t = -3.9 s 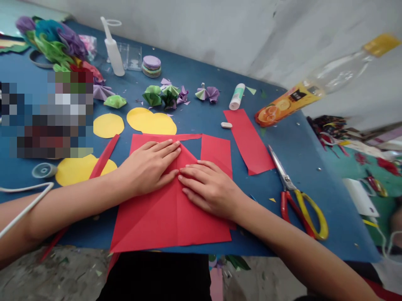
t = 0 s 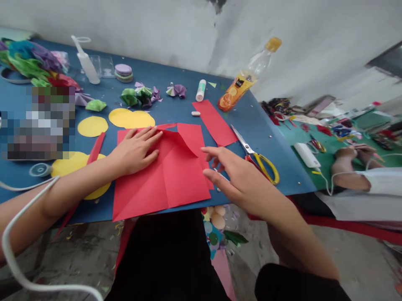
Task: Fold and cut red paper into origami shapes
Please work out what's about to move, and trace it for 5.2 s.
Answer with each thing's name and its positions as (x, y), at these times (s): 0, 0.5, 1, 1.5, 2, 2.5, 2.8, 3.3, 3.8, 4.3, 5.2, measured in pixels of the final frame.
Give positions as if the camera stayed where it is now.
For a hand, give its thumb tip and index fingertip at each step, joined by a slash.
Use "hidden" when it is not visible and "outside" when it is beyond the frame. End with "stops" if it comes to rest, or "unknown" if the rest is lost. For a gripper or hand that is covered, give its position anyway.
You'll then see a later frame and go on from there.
square red paper sheet: (162, 173) (164, 172) (173, 166) (167, 166) (167, 170) (167, 167) (168, 165) (168, 165) (164, 161) (162, 160) (169, 159)
left hand: (157, 149)/(162, 132) (159, 150)/(162, 132) (153, 142)/(157, 137) (148, 144)/(160, 134) (158, 151)/(165, 145) (159, 154)/(165, 146) (159, 154)/(165, 147) (158, 151)/(165, 146) (161, 163)/(168, 144) (162, 160)/(167, 145) (170, 165)/(167, 143)
right hand: (207, 174)/(198, 157) (203, 176)/(197, 157) (199, 132)/(192, 117) (194, 142)/(188, 129) (182, 156)/(177, 158) (192, 156)/(184, 154) (211, 177)/(201, 174) (204, 178)/(191, 178) (193, 169)/(188, 174) (173, 154)/(186, 160) (173, 157)/(180, 164)

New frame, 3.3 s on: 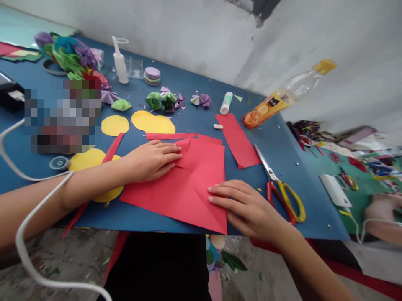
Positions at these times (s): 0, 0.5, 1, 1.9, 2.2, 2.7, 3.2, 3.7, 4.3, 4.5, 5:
square red paper sheet: (183, 181) (178, 174) (176, 173) (183, 173) (184, 172) (184, 173) (187, 171) (183, 171) (183, 173) (183, 172) (179, 173)
left hand: (175, 163)/(181, 157) (175, 175)/(185, 155) (177, 172)/(184, 156) (184, 180)/(184, 154) unknown
right hand: (223, 205)/(207, 201) (210, 190)/(203, 194) (190, 168)/(203, 178) (188, 171)/(195, 179) (196, 177)/(196, 173) (214, 200)/(205, 190) (217, 199)/(204, 191) (198, 209)/(185, 201) (225, 188)/(217, 183) (221, 185)/(219, 189) (185, 180)/(196, 170)

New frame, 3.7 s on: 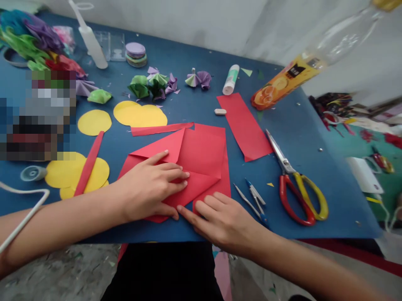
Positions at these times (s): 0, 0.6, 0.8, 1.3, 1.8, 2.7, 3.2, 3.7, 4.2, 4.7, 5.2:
square red paper sheet: (177, 169) (177, 171) (175, 171) (173, 172) (173, 171) (172, 171) (171, 164) (180, 121) (180, 110) (181, 104) (182, 104)
left hand: (180, 212)/(186, 187) (168, 225)/(186, 186) (171, 171)/(177, 156) (170, 174)/(174, 142) (169, 171)/(172, 139) (164, 155)/(167, 141) (147, 122)/(150, 124) (116, 89)/(117, 89) (114, 87)/(112, 86) (113, 87)/(114, 86) (115, 90)/(114, 86)
right hand: (194, 214)/(180, 204) (227, 187)/(218, 181) (221, 184)/(221, 187) (180, 179)/(192, 166) (184, 177)/(192, 167) (184, 172)/(186, 167) (198, 178)/(199, 180) (242, 124)/(233, 137) (234, 124)/(234, 124) (236, 119)/(234, 119) (238, 117)/(235, 116)

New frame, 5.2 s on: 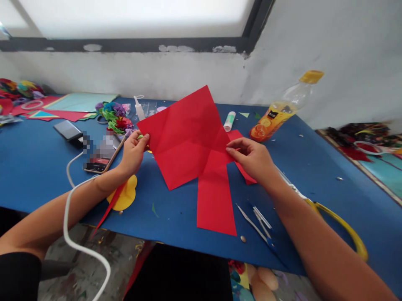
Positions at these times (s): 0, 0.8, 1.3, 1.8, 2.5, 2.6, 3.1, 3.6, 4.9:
square red paper sheet: (187, 140) (190, 169) (192, 165) (189, 160) (188, 155) stops
left hand: (150, 134)/(149, 131) (172, 202)/(180, 181) (172, 188)/(179, 187) (173, 182)/(175, 182) (176, 175)/(183, 171) (176, 176)/(183, 171) (181, 178)/(183, 171) (180, 175)/(184, 170) (180, 175)/(184, 169)
right hand: (226, 147)/(226, 147) (225, 164)/(217, 161) (215, 187)/(209, 184) (207, 188)/(204, 182) (200, 167)/(211, 177) (201, 166)/(210, 177) (201, 168)/(202, 170) (199, 168)/(193, 160) (198, 169)/(192, 158)

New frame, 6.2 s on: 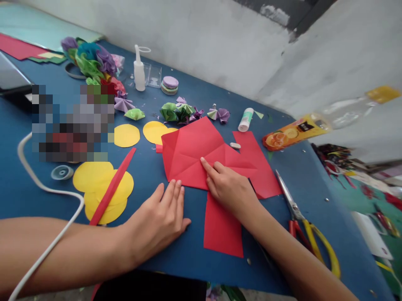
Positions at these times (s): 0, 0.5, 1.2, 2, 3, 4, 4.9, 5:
square red paper sheet: (200, 155) (199, 156) (200, 155) (203, 158) (203, 159) (199, 151) (210, 208) (206, 209)
left hand: (187, 212)/(185, 187) (186, 210)/(182, 187) (186, 210)/(182, 188) (183, 196)/(180, 194) (182, 192)/(168, 194) (158, 118)/(160, 116) (172, 203)/(184, 193) (178, 221)/(192, 212)
right hand: (208, 173)/(202, 157) (206, 174)/(199, 163) (207, 173)/(201, 162) (190, 198)/(186, 189) (231, 202)/(225, 195) (222, 139)/(223, 140) (241, 245)/(243, 228) (234, 239)/(227, 218)

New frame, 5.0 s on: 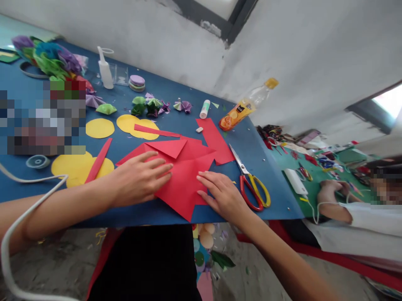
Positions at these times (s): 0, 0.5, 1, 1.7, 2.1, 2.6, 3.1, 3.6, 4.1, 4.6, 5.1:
square red paper sheet: (179, 173) (175, 161) (175, 154) (175, 154) (175, 155) (174, 154) (176, 155) (176, 154) (172, 150) (171, 146) (170, 146)
left hand: (159, 186)/(169, 177) (159, 181)/(154, 185) (166, 175)/(172, 170) (161, 174)/(170, 170) (170, 185)/(171, 176) (164, 187)/(168, 177) (150, 187)/(151, 178) (172, 178)/(176, 175) (171, 182)/(170, 181) (169, 175)/(174, 180) (171, 179)/(175, 179)
right hand: (201, 190)/(195, 176) (196, 185)/(187, 180) (183, 163)/(192, 173) (184, 162)/(191, 172) (183, 162)/(190, 171) (170, 189)/(168, 177) (204, 187)/(199, 180) (219, 156)/(210, 155) (185, 170)/(186, 169) (181, 156)/(184, 159) (183, 154)/(179, 154)

